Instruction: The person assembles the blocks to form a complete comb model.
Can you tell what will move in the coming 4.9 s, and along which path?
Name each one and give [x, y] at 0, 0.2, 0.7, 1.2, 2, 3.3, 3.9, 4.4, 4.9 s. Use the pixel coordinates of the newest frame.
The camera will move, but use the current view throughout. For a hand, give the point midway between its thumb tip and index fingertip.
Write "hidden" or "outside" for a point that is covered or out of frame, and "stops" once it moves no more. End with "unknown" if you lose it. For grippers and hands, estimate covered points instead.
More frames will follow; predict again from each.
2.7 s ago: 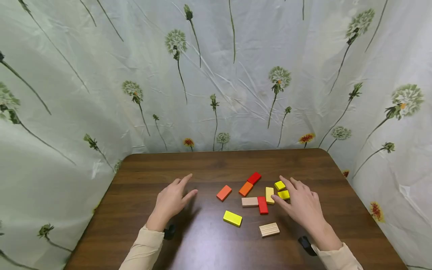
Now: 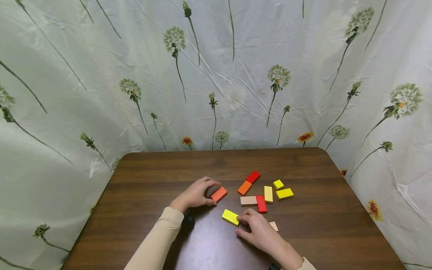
orange rectangular block: [219, 194] [219, 194] [219, 194] [219, 194] [200, 175] [206, 174] stops
yellow rectangular block: [231, 218] [231, 217] [233, 216] [233, 216] [233, 216] [233, 215] [230, 216] [222, 206] [213, 194]
left hand: [217, 196] [218, 193] [219, 196] [217, 197] [198, 177] [202, 175] unknown
right hand: [235, 228] [235, 230] [235, 231] [234, 232] [234, 217] [234, 218] [231, 220] [223, 210] [213, 198]

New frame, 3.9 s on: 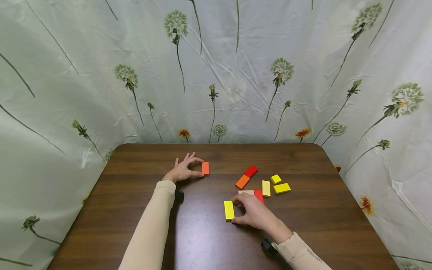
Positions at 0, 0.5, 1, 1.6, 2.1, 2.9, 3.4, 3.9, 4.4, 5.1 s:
yellow rectangular block: [229, 210] [221, 200] [211, 188] [207, 183] stops
right hand: [230, 214] [221, 204] [212, 193] [207, 187] [206, 184] stops

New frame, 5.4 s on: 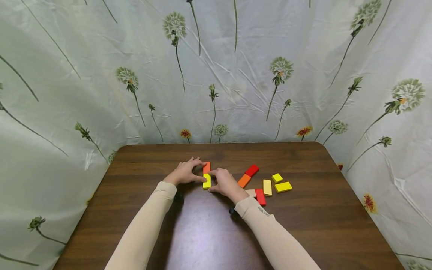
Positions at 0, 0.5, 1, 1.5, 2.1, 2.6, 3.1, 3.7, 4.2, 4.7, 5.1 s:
right hand: [206, 183] [206, 184] [206, 184] [206, 183] [206, 183] [205, 183] [212, 181] [240, 180] [241, 184] stops

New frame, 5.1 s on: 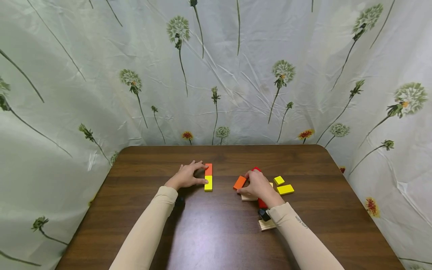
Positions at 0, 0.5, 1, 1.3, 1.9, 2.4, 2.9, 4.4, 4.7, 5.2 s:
orange rectangular block: [240, 183] [239, 182] [231, 184] [227, 190] [219, 202] [214, 205] [210, 205] [208, 198] stops
right hand: [240, 188] [239, 186] [232, 188] [227, 193] [219, 204] [214, 208] [211, 206] [207, 200] stops

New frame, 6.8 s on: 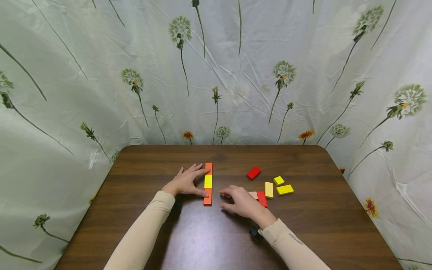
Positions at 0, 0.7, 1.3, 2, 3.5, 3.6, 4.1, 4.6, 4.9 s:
right hand: [218, 200] [260, 177] [277, 176] [279, 179] [283, 180] [284, 180] [285, 180] [282, 178] [276, 179]

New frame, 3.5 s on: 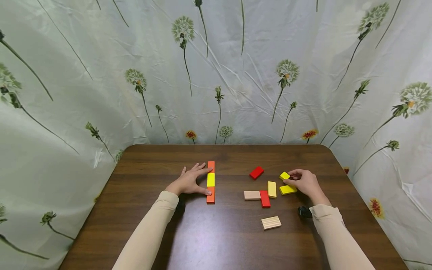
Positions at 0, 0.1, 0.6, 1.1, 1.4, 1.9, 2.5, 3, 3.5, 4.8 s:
small yellow cube: [284, 176] [284, 176] [285, 176] [283, 175] [277, 175] [262, 181] [248, 189] [234, 199] [219, 204] [212, 204]
right hand: [286, 179] [287, 179] [288, 179] [285, 178] [279, 178] [264, 183] [248, 192] [234, 202] [219, 207] [212, 207]

